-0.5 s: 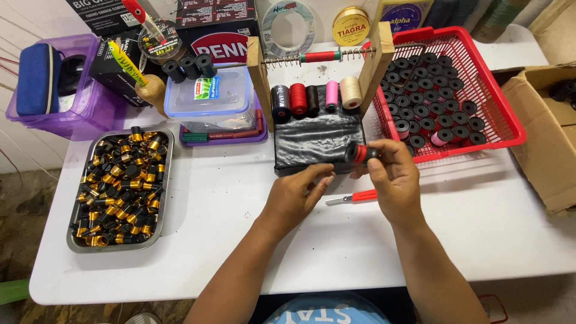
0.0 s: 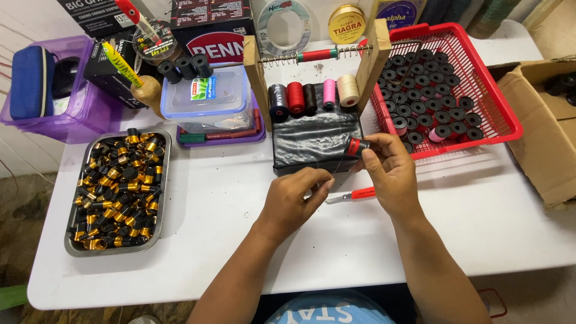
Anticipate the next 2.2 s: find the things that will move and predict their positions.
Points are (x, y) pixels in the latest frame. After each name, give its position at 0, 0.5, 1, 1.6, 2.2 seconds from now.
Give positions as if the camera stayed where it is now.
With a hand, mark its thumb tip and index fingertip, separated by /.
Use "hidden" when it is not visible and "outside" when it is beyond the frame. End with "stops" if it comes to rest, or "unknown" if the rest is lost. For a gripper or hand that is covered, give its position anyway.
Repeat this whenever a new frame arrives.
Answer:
black spool with red thread band: (357, 147) (330, 164) (327, 174) (333, 174) (374, 142)
left hand: (331, 182)/(333, 178) (312, 168)/(312, 170) (310, 165)/(310, 166) (312, 166)/(312, 168) (335, 187)/(338, 181)
right hand: (365, 149)/(365, 138) (340, 172)/(339, 155) (336, 182)/(332, 166) (345, 181)/(343, 166) (385, 149)/(385, 135)

